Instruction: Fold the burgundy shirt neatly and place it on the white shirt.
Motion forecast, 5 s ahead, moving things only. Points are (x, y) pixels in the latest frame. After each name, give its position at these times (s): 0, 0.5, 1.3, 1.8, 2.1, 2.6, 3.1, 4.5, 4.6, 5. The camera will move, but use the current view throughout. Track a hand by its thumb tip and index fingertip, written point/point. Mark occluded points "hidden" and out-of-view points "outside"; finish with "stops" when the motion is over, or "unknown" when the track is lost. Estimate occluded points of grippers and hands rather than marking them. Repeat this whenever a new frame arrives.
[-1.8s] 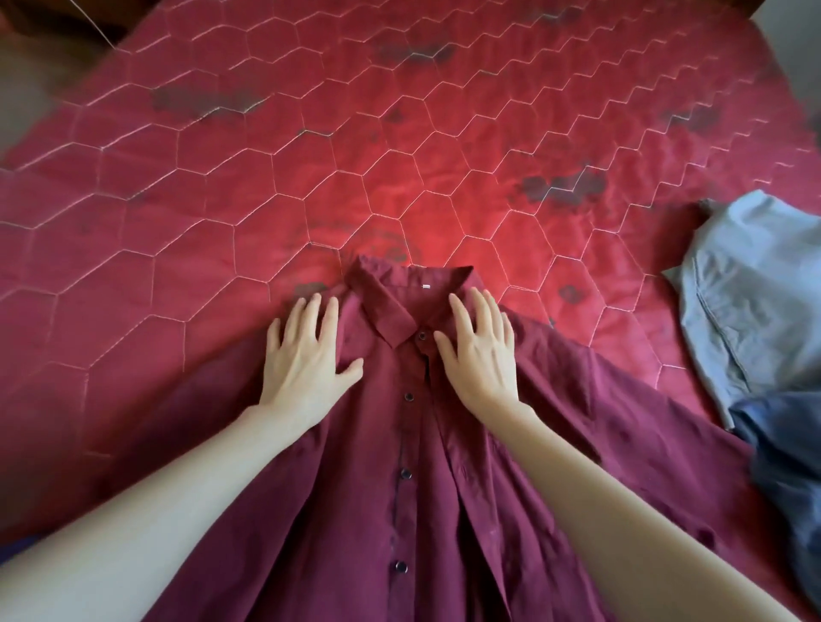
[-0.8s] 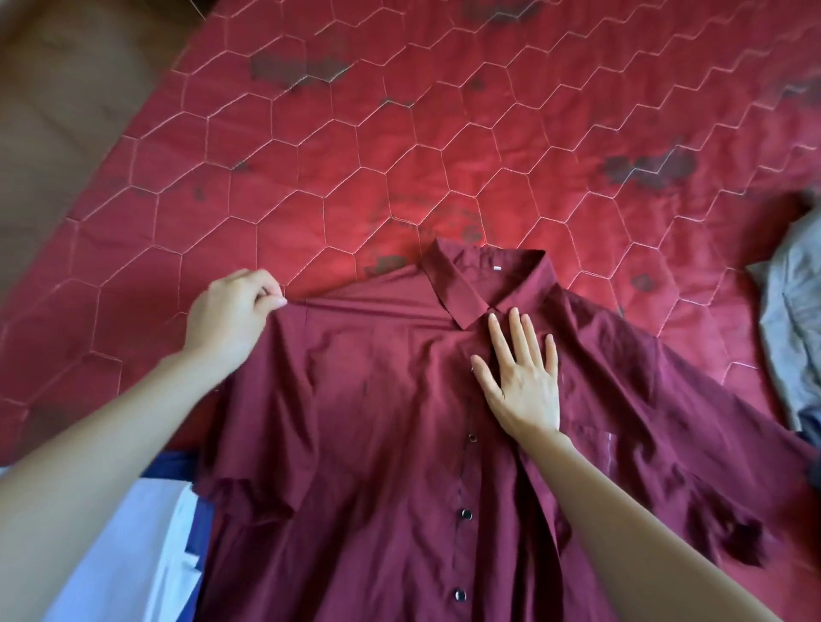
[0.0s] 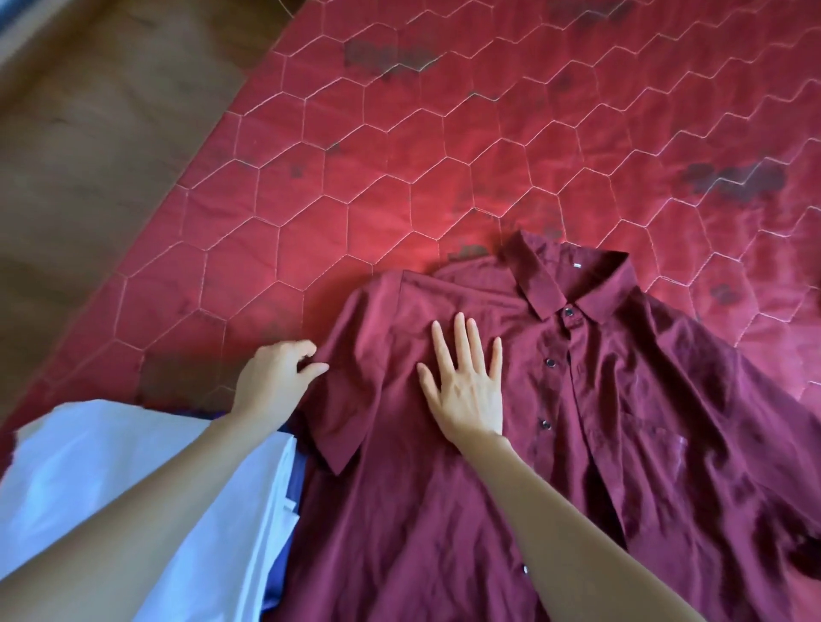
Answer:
burgundy shirt: (532, 487) (526, 468) (517, 491) (539, 499) (541, 495) (542, 494) (538, 498) (620, 497) (634, 498) (684, 531)
left hand: (327, 364)/(305, 366) (272, 306)/(275, 307) (279, 299)/(283, 288) (379, 413)/(361, 358) (392, 436)/(376, 391) (391, 447)/(383, 397) (389, 450)/(390, 401) outside outside (820, 405)/outside
right hand: (424, 366)/(440, 324) (429, 364)/(443, 326) (260, 381)/(307, 355) (437, 391)/(461, 376) (399, 329)/(427, 297) (427, 306)/(437, 299) (394, 330)/(384, 293) (799, 527)/outside (813, 536)/(820, 549) outside

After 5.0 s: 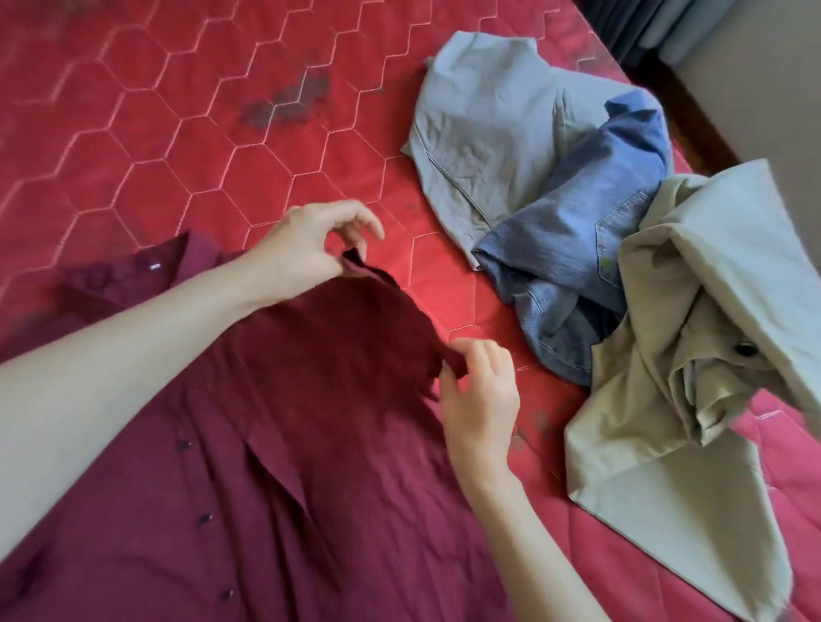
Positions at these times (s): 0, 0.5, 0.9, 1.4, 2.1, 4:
burgundy shirt: (237, 481) (223, 528) (227, 520) (233, 487) (236, 594) outside
left hand: (339, 274)/(377, 243) (305, 336)/(277, 329) (277, 330)/(266, 331) (362, 321)/(366, 282) outside/(302, 586) outside
right hand: (449, 371)/(447, 349) (391, 429)/(411, 381) (441, 408)/(432, 394) (379, 366)/(396, 328) outside/(379, 559) outside

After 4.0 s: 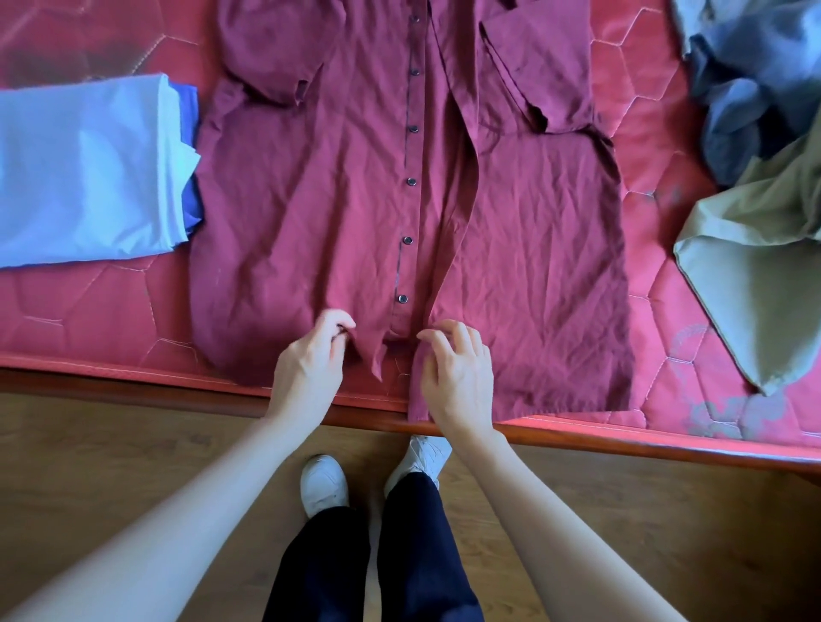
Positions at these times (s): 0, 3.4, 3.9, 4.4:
burgundy shirt: (410, 186) (430, 159) (421, 204) (416, 195)
right hand: (434, 354)/(426, 336) (502, 338)/(506, 333) (502, 440)/(490, 429) (399, 401)/(387, 381)

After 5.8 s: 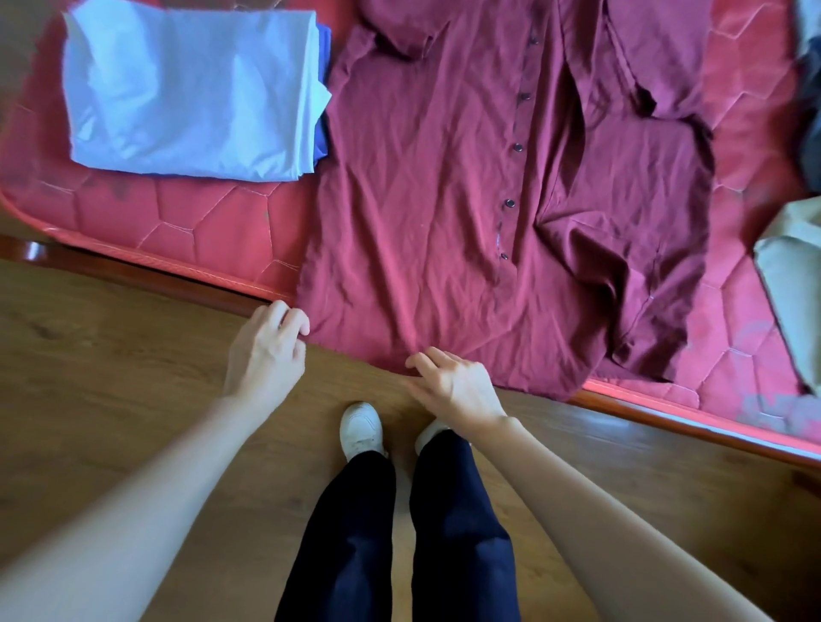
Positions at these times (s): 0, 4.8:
burgundy shirt: (513, 160) (519, 205)
right hand: (412, 380)/(418, 367) (608, 428)/(591, 409)

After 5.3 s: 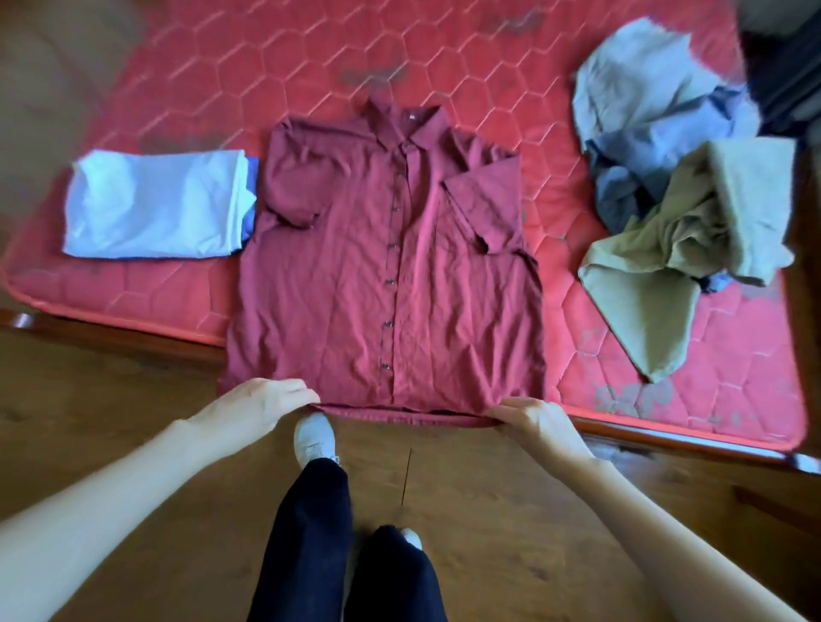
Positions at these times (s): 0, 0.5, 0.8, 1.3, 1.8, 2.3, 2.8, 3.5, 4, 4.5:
burgundy shirt: (391, 232) (389, 203) (379, 223) (380, 216) (386, 179) (381, 175) (390, 187) stops

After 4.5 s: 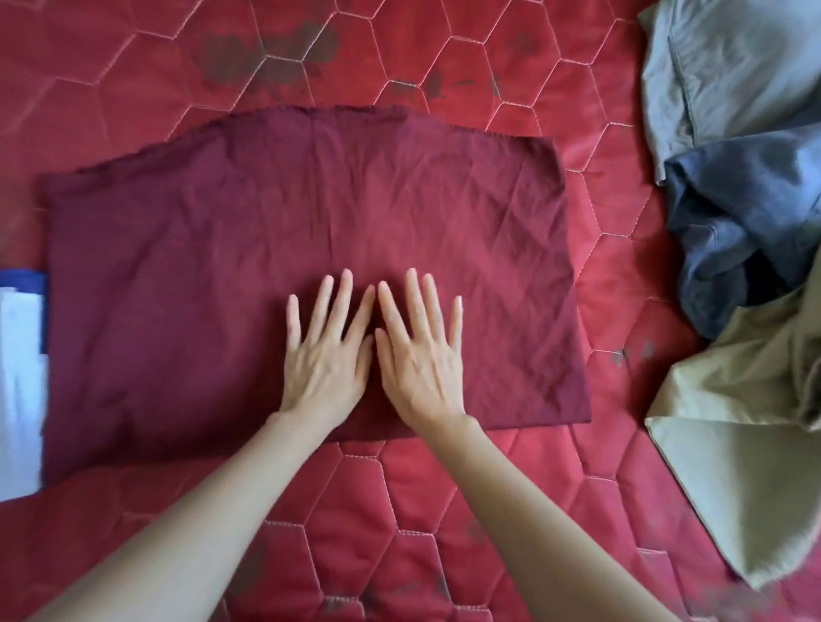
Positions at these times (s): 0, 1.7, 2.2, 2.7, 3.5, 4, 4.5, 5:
burgundy shirt: (321, 282) (351, 295) (313, 303) outside (362, 284) (382, 417) (373, 332) (373, 315)
left hand: (366, 338)/(361, 292) (481, 274)/(516, 246) unknown
right hand: (386, 331)/(390, 287) (516, 356)/(548, 369) (517, 328)/(541, 345) outside (599, 451)/(648, 437) (524, 586)/(533, 538) (468, 243)/(498, 223) (440, 268)/(452, 226)

